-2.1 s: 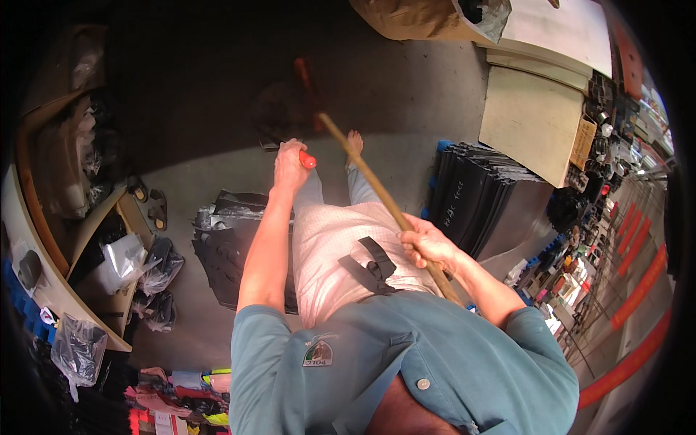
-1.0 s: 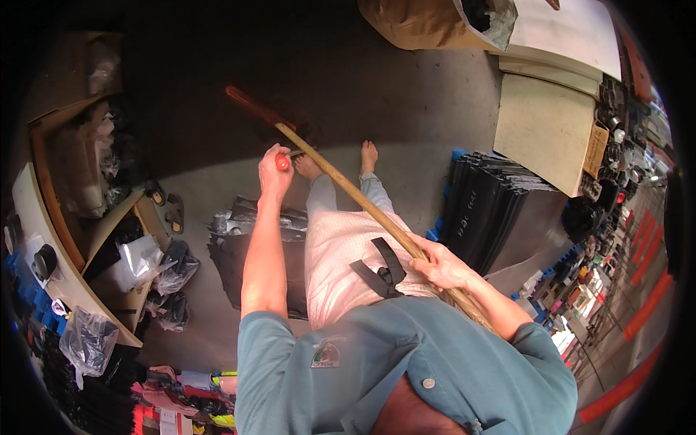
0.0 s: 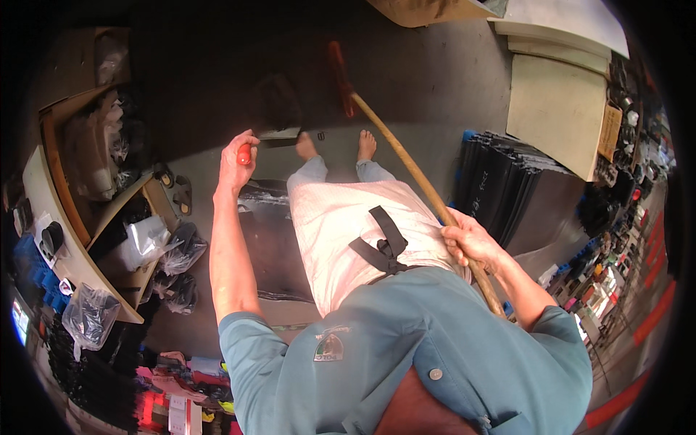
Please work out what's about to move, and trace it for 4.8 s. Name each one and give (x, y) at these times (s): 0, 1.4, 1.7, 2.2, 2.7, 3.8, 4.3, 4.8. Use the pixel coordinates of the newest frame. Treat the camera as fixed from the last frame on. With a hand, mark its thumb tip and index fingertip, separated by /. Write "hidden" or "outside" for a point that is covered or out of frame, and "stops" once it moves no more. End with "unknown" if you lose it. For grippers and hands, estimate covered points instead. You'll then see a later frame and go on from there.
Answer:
red broom with wooden handle: (394, 144) (318, 144) (326, 147) (381, 134) (373, 125) (385, 111) (381, 104) (371, 104)
metal dustpan with long red-tipped handle: (277, 107) (272, 116) (273, 119) (251, 115) stops
small metal buckle-shaped piece: (321, 136) (321, 136) (321, 136) (321, 136) (321, 136) (299, 134) (297, 124) (204, 234)
pile of black rubber scraps: (278, 103) hidden hidden hidden (247, 105) (247, 105) (247, 105) hidden
left hand: (252, 151)/(254, 142) (260, 151)/(264, 140) (235, 149)/(240, 143) (202, 158)/(201, 149) (284, 144)/(279, 145) (302, 146)/(296, 149) (301, 132)/(305, 132) (222, 219)/(225, 215)
right hand: (442, 230)/(434, 210) (351, 242)/(351, 216) (371, 257)/(372, 230) (406, 219)/(412, 191) (395, 206)/(397, 205) (402, 200)/(406, 202) (409, 189)/(411, 189) (412, 162)/(415, 163)

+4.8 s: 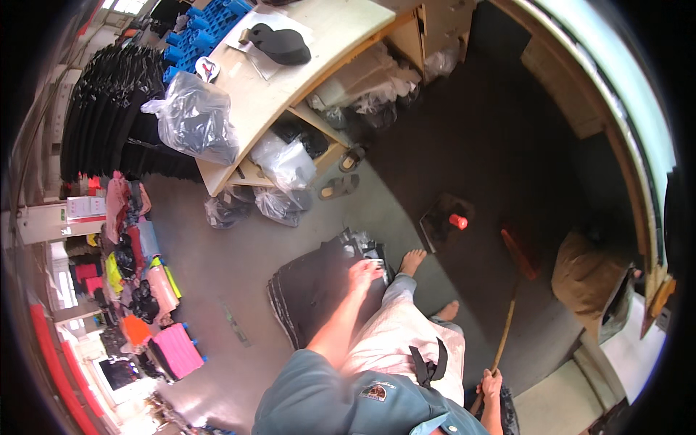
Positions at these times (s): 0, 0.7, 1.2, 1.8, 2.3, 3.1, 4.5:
red broom with wooden handle: (508, 321) (512, 315) (509, 295) (480, 258) (476, 250) (479, 274) (468, 333)
metal dustpan with long red-tipped handle: (446, 223) (446, 223) (446, 223) (446, 223) (446, 223) (446, 223) (462, 224)
small metal buckle-shaped piece: (377, 264) (391, 212) (289, 100) (228, 70) (217, 82) hidden hidden
left hand: (374, 261)/(376, 261) (384, 211)/(388, 209) (284, 104)/(285, 103) (229, 75)/(228, 77) (217, 90)/(214, 90) (223, 61)/(224, 62) (486, 222)/(475, 218)
right hand: (486, 370)/(486, 372) (491, 351)/(488, 353) (498, 331)/(493, 341) (485, 313)/(486, 314) (481, 306)/(481, 309) (472, 309)/(474, 315) (411, 366)/(420, 366)

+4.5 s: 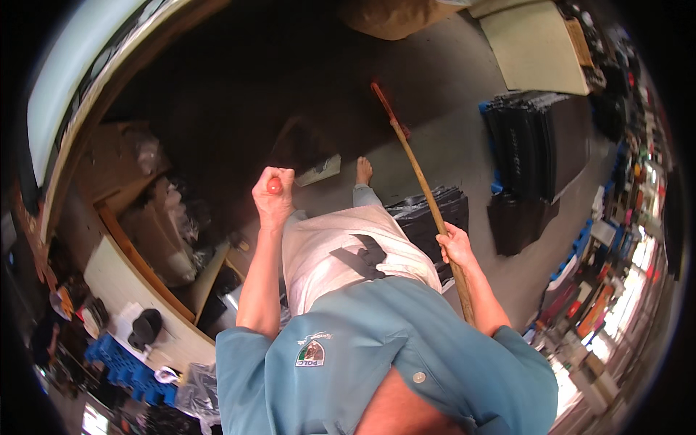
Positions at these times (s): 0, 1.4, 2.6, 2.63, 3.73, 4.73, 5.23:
red broom with wooden handle: (416, 169) (488, 98) (514, 109) (517, 110) (496, 103) (490, 70) (516, 57)
metal dustpan with long red-tipped handle: (304, 152) (371, 76) (436, 65) (444, 64) outside outside outside
pile of black rubber scraps: hidden (404, 50) (486, 47) (497, 46) outside hidden hidden
left hand: (291, 170)/(286, 180) (403, 60)/(393, 65) (472, 44)/(466, 49) (482, 42)/(476, 45) unknown
right hand: (435, 237)/(440, 222) (493, 133)/(489, 131) (536, 173)/(533, 161) (536, 171)/(533, 160) (521, 146)/(517, 139) (538, 114)/(530, 108) (545, 87)/(539, 81)

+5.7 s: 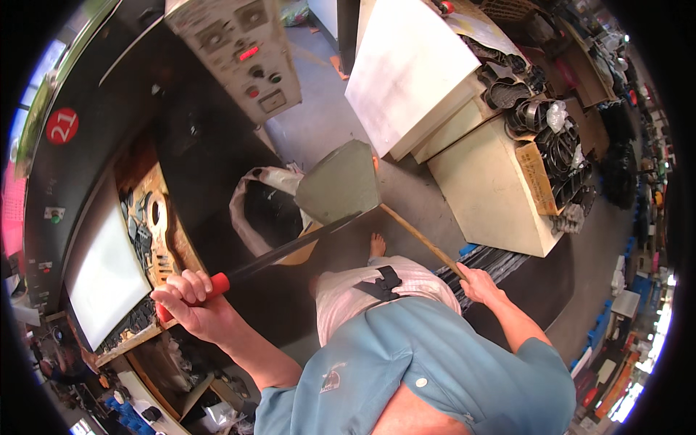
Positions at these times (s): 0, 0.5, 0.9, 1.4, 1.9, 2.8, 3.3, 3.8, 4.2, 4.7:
red broom with wooden handle: (413, 232) (415, 160) (391, 109) (364, 56) (313, 2) outside outside stops
metal dustpan with long red-tipped handle: (339, 185) (348, 124) (329, 111) (323, 88) (303, 83) stops
left hand: (152, 300)/(181, 305) (330, 98)/(319, 118) (359, 59)/(346, 63) (328, 29)/(322, 33) (293, 28)/(289, 32) (275, 43)/(271, 49) (278, 44)/(266, 51) (313, 66)/(304, 72) (355, 99)/(348, 100) (352, 161)/(344, 162)
right hand: (463, 283)/(459, 264) (462, 211)/(458, 193) (447, 169)/(445, 152) (416, 103)/(409, 102) (340, 14)/(341, 18) outside outside outside outside outside

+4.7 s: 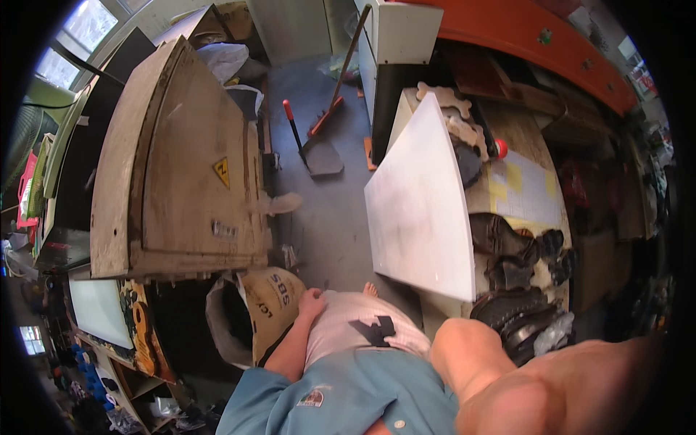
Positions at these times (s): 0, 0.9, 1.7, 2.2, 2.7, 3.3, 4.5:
left hand: (325, 295)/(320, 290) (289, 362)/(286, 358) (296, 391)/(294, 389) (263, 411)/(263, 410) (241, 405)/(241, 404) (204, 390)/(206, 387) (105, 339)/(99, 333)

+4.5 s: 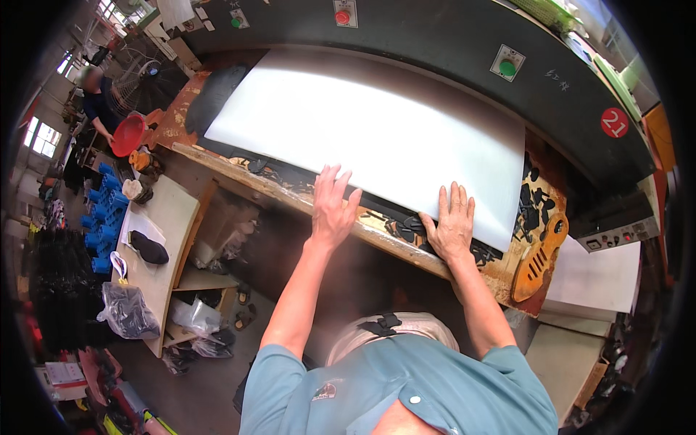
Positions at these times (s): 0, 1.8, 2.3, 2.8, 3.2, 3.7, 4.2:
right hand: (423, 215)/(445, 188) (423, 251)/(437, 241) (473, 339)/(475, 336) (471, 363)/(470, 362) (479, 382)/(477, 380) (489, 417)/(487, 414) (485, 434)/(483, 433)

